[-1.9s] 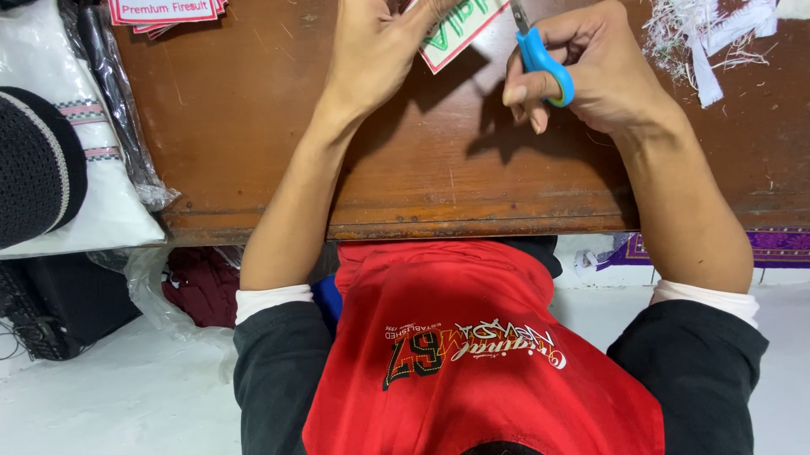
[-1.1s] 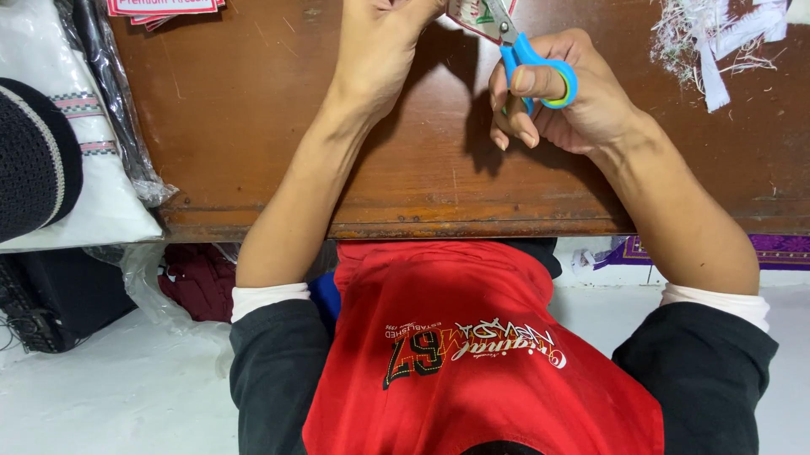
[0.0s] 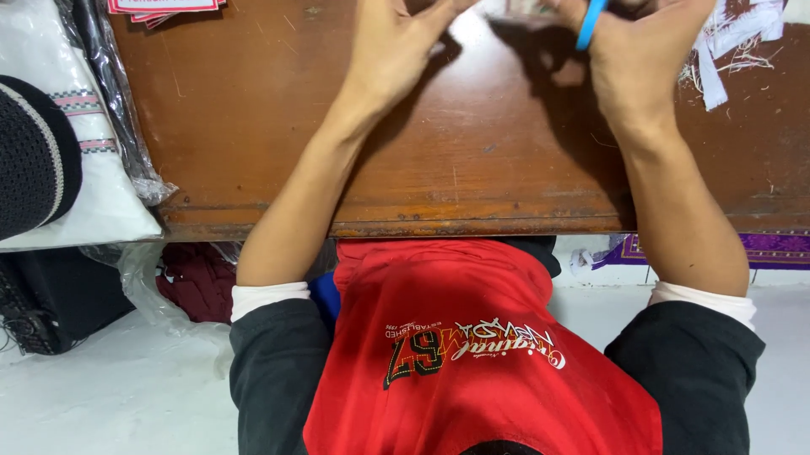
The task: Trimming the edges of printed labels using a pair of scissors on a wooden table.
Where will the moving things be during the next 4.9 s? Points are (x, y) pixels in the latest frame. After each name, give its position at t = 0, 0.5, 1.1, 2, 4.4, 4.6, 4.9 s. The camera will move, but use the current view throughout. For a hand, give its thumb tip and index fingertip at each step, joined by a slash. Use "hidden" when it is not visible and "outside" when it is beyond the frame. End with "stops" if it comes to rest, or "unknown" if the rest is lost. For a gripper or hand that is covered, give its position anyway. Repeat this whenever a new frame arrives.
blue-handled scissors: (591, 19) (592, 19) (562, 35) (525, 52) (593, 20) (598, 21) (613, 17)
white label with red border and green lettering: (529, 8) (526, 9) (482, 11) (494, 13) (516, 48) (527, 30) (533, 23)
right hand: outside/(604, 7) outside/(577, 3) (518, 81)/(521, 65) (507, 92)/(491, 87) (533, 2)/(598, 36) outside/(619, 28) outside/(610, 8)

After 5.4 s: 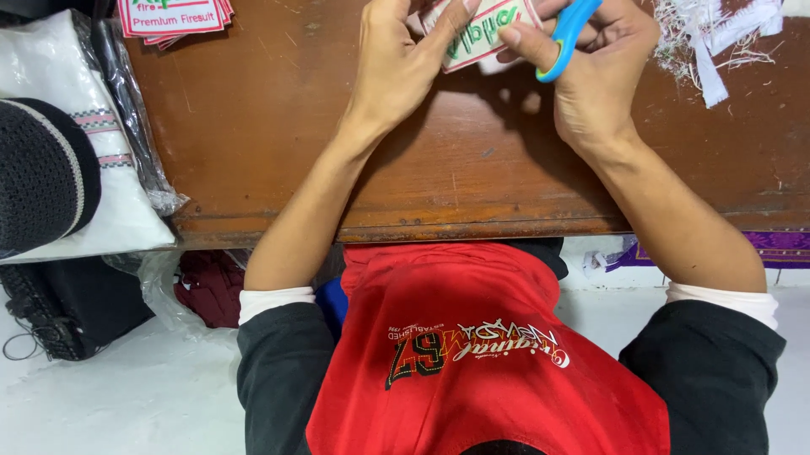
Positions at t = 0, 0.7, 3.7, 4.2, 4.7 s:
blue-handled scissors: (572, 25) (551, 38) (580, 22) (590, 22) (524, 59)
white label with red border and green lettering: (481, 28) (469, 51) (483, 28) (479, 19) (454, 18)
left hand: outside (497, 16)/(495, 7) outside/(353, 6) (460, 13)/(448, 6) (444, 6)/(426, 19)
right hand: (501, 27)/(528, 25) (480, 53)/(508, 46) (525, 20)/(593, 10) outside/(596, 14) (494, 106)/(506, 100)

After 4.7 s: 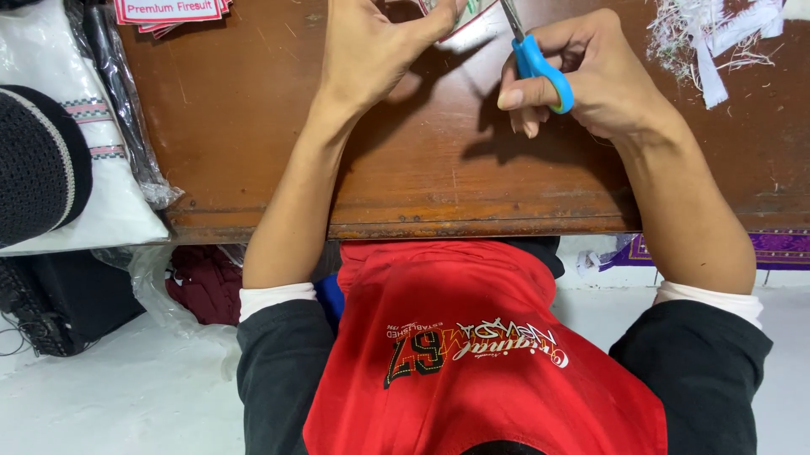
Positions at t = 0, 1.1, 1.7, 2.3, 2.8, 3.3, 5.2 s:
blue-handled scissors: (530, 57) (514, 55) (515, 59) (595, 22) (594, 26) (570, 33) (577, 34)
white label with red border and green lettering: (461, 13) (463, 16) (489, 12) (483, 15) (516, 37) (522, 30) (515, 28)
left hand: (451, 1)/(432, 13) outside outside outside (500, 30)/(490, 6) (507, 22)/(508, 1) unknown
right hand: (499, 103)/(511, 98) (486, 97)/(484, 83) (490, 100)/(486, 90) (526, 10)/(545, 27) (531, 20)/(584, 0) (521, 15)/(571, 29) (526, 6)/(577, 28)

